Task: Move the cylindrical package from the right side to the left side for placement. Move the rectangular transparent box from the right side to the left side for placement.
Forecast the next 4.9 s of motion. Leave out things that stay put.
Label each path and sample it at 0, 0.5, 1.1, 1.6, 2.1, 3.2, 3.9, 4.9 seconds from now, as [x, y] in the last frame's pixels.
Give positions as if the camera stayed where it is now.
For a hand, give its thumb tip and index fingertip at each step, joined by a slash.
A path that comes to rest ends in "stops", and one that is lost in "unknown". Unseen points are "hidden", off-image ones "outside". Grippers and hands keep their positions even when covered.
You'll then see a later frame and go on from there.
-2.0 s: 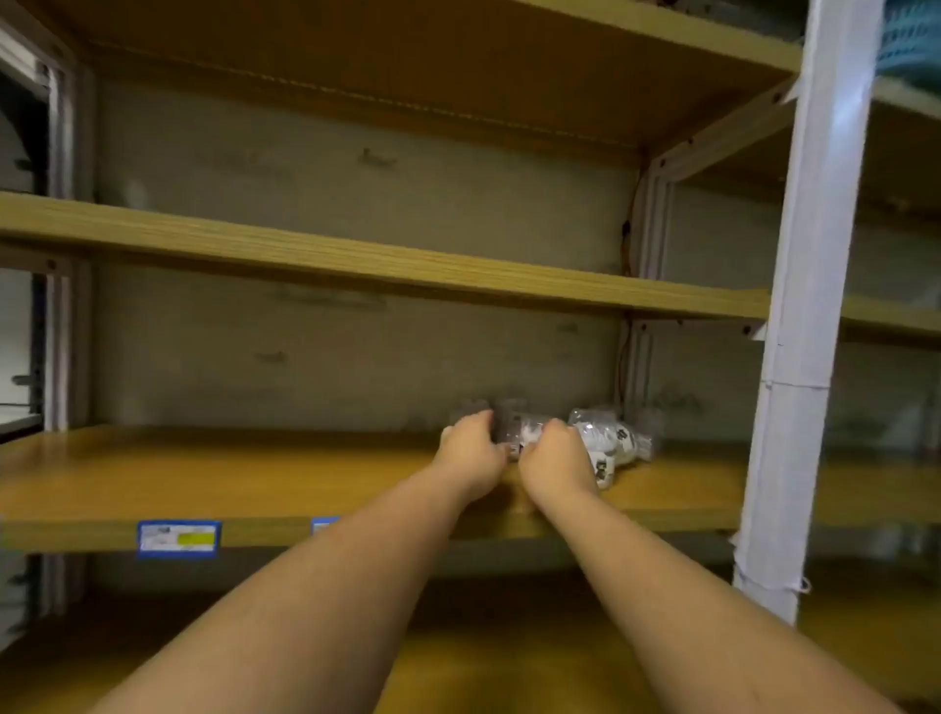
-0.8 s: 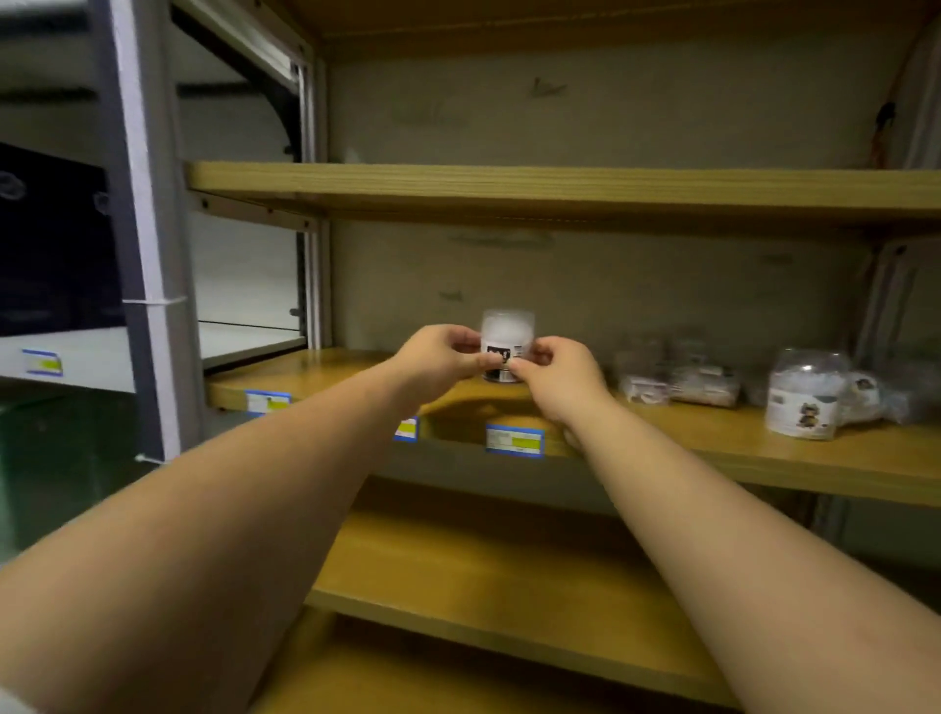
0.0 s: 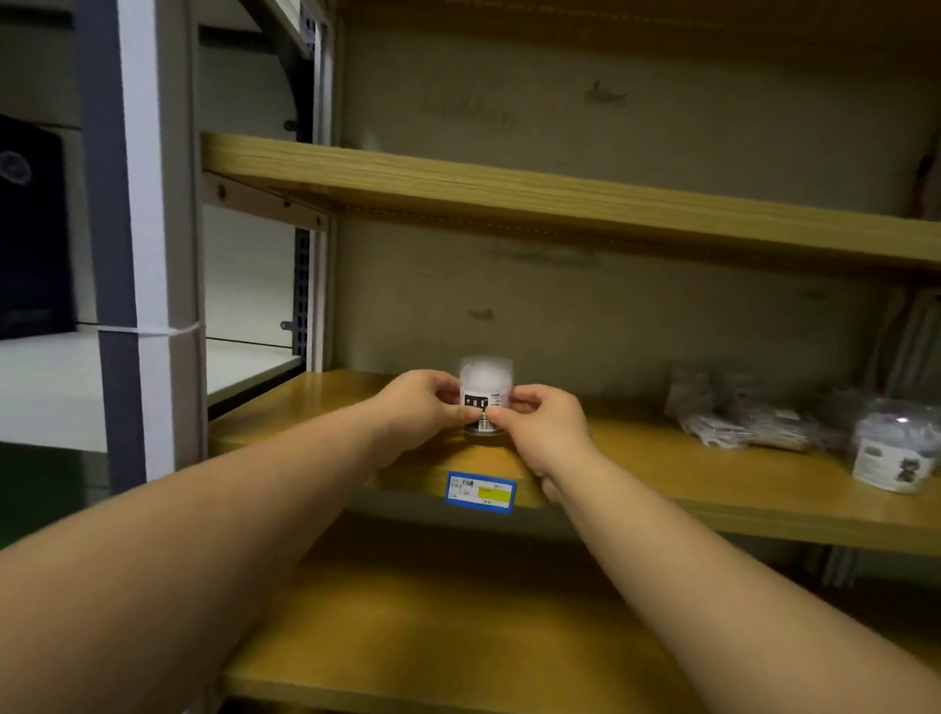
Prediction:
clear cylindrical tub with black label: [485, 395] [484, 356] [482, 366] stops
clear rectangular plastic box: [716, 430] [716, 430] [716, 430] [716, 430] [716, 430] [716, 430] [697, 420] [760, 402]
left hand: [480, 414]/[478, 397] [487, 366]/[479, 356] [491, 385]/[482, 369] [453, 396]/[452, 399] [452, 399]/[448, 400] [735, 441]/[723, 431] [704, 408]/[687, 385] [767, 403]/[734, 388]
right hand: [489, 409]/[504, 389] [493, 363]/[497, 368] [492, 374]/[500, 368] [510, 394]/[514, 395] [533, 410]/[524, 413] [804, 455]/[782, 443] [732, 420]/[726, 415] [790, 411]/[777, 399]

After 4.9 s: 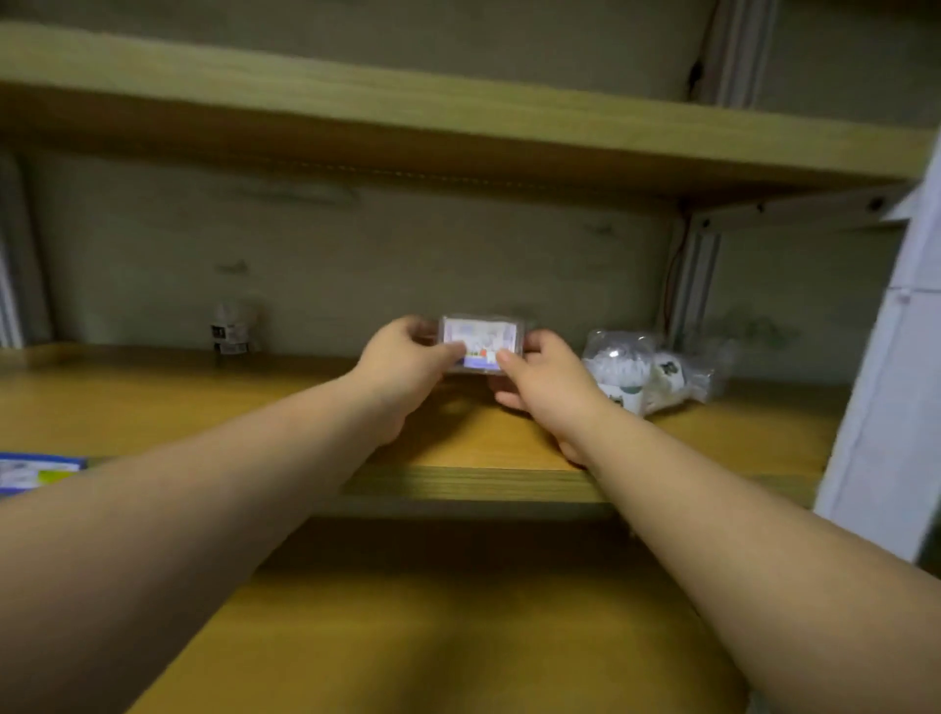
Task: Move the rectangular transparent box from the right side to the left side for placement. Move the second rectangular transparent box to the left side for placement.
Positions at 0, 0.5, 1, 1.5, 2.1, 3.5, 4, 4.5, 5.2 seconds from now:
clear rectangular plastic box: [481, 345] [492, 400] [475, 400] outside outside [77, 329] stops
left hand: [468, 344]/[449, 330] [469, 395]/[452, 385] [444, 387]/[421, 375] outside outside [44, 308]/[50, 309] outside/[27, 330] [207, 374]/[227, 374] [448, 373]/[456, 370]
right hand: [501, 353]/[505, 340] [523, 401]/[534, 375] [502, 402]/[505, 397] outside outside [117, 338]/[123, 330] [77, 362]/[82, 347] [280, 380]/[300, 369] [501, 393]/[477, 378]

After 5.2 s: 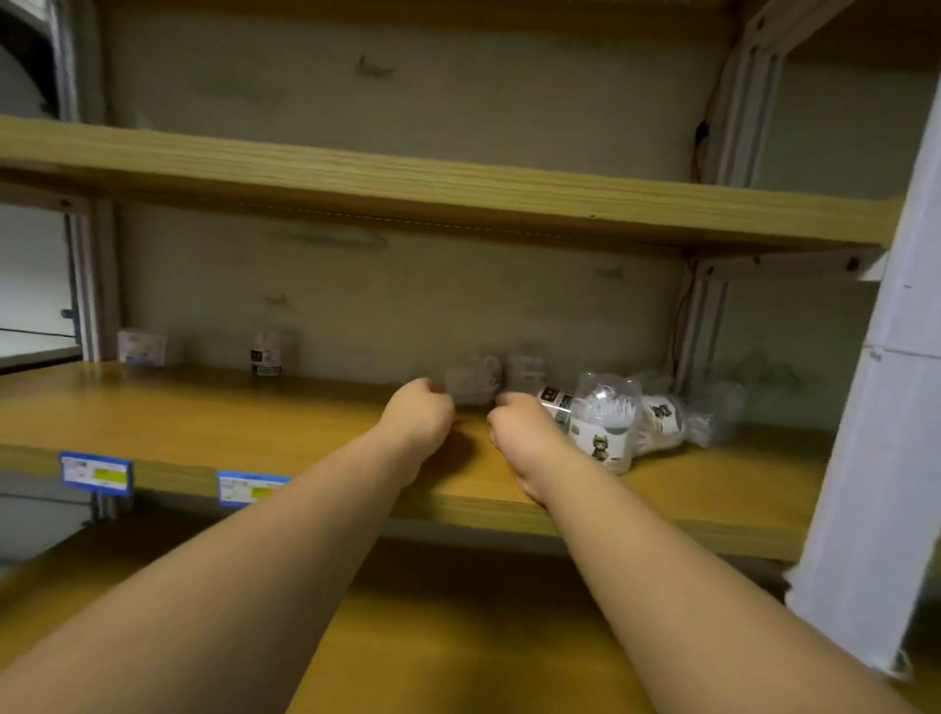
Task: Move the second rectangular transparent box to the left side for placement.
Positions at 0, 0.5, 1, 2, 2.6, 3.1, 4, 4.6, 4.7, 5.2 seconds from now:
clear rectangular plastic box: [469, 384] [469, 384] [459, 386] [450, 373] [466, 430] [439, 427] [5, 380] [51, 364] [81, 356] [125, 350]
left hand: [445, 404]/[455, 401] [431, 410]/[439, 397] [453, 378]/[446, 367] [419, 360]/[425, 356] [421, 419]/[434, 408] [384, 410]/[405, 405] outside [12, 349]/[36, 339] [39, 340]/[63, 333] [82, 340]/[108, 342]
right hand: [494, 426]/[476, 409] [484, 421]/[467, 408] [473, 388]/[470, 385] [467, 375]/[475, 351] [498, 433]/[508, 396] [471, 431]/[482, 398] [37, 383]/[53, 367] [75, 364]/[91, 347] [96, 359]/[115, 344] [137, 367]/[141, 354]

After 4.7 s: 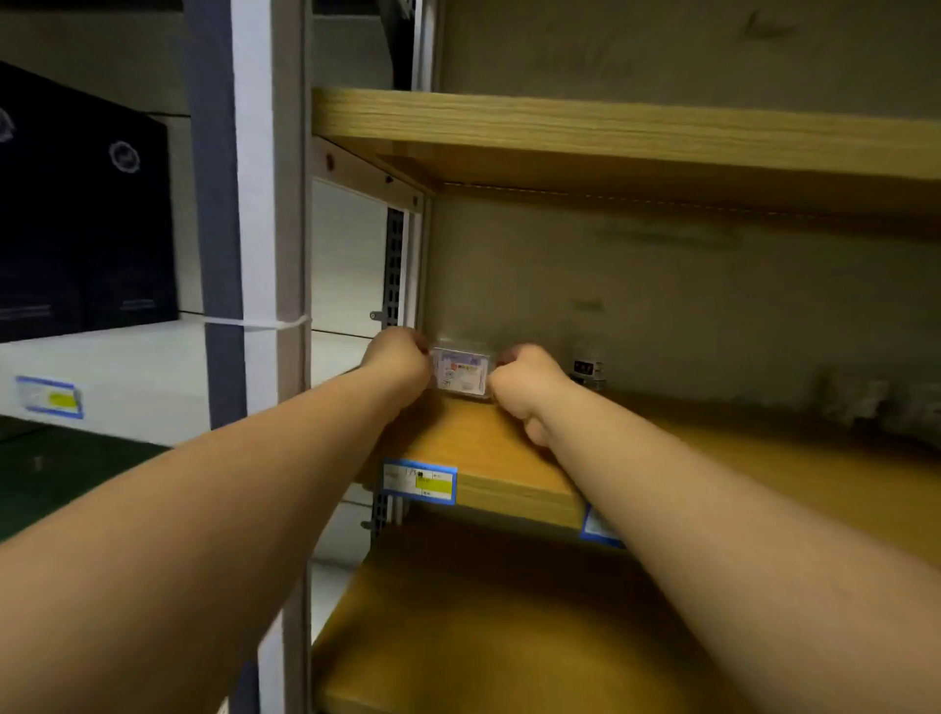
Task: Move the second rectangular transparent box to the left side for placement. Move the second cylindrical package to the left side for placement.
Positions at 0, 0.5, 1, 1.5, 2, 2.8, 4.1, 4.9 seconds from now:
clear cylindrical tub with black label: [863, 403] [863, 403] [863, 403] [863, 403] [863, 403] [863, 403] [822, 396] outside
left hand: [421, 355]/[426, 346] [427, 351]/[440, 352] [421, 367]/[421, 367] [411, 422]/[409, 380] [546, 428]/[537, 385] outside [832, 393]/[820, 396] outside
right hand: [489, 379]/[490, 360] [482, 382]/[473, 366] [495, 393]/[489, 377] [544, 435]/[543, 390] [666, 419]/[654, 395] outside [851, 403]/[845, 402] outside

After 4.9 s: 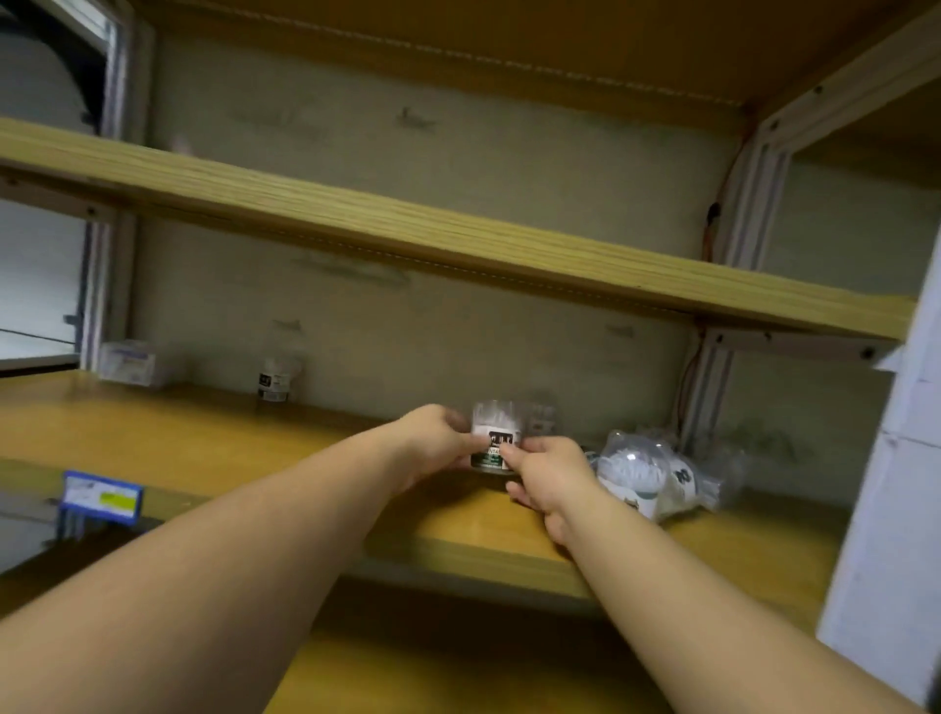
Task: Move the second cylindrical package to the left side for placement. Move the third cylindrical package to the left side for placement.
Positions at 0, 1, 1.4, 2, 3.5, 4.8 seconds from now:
clear cylindrical tub with black label: [496, 437] [376, 430] [181, 404] [177, 411] [260, 382] [260, 382]
left hand: [488, 445]/[480, 448] [373, 451]/[360, 431] [172, 419]/[182, 404] [158, 433]/[181, 408] [229, 402]/[225, 391] [529, 510]/[510, 459]
right hand: [502, 447]/[501, 446] [384, 446]/[393, 429] [185, 421]/[206, 410] [179, 431]/[202, 418] [260, 406]/[284, 402] [591, 448]/[602, 417]

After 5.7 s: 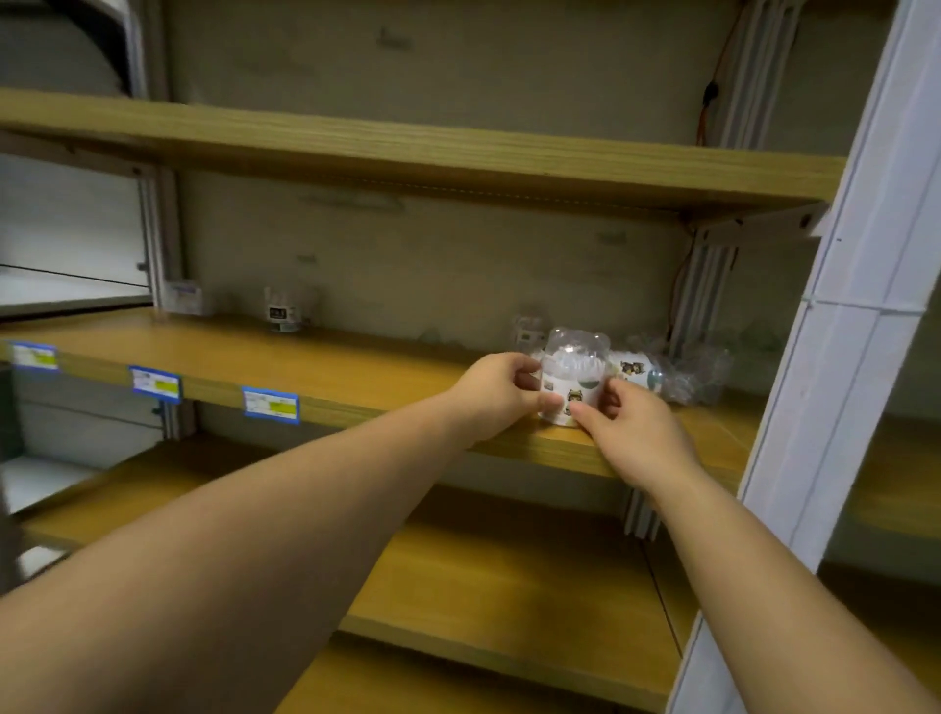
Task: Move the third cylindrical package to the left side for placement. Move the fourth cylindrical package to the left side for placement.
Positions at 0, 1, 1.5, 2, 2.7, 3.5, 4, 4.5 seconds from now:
domed clear tub with cartoon label: [573, 377] [313, 330] [308, 335] [376, 312] [379, 319] [371, 317] stops
left hand: [564, 404]/[540, 370] [281, 354]/[294, 330] [281, 357]/[295, 341] [366, 312]/[363, 313] [372, 331]/[377, 313] [294, 338]/[299, 341] [301, 346]/[306, 347] [504, 362]/[511, 347]
right hand: [567, 401]/[580, 396] [295, 359]/[311, 333] [294, 358]/[320, 335] [365, 313]/[375, 315] [384, 329]/[381, 331] [355, 355]/[379, 343] [350, 352]/[364, 336] [573, 367]/[580, 355]

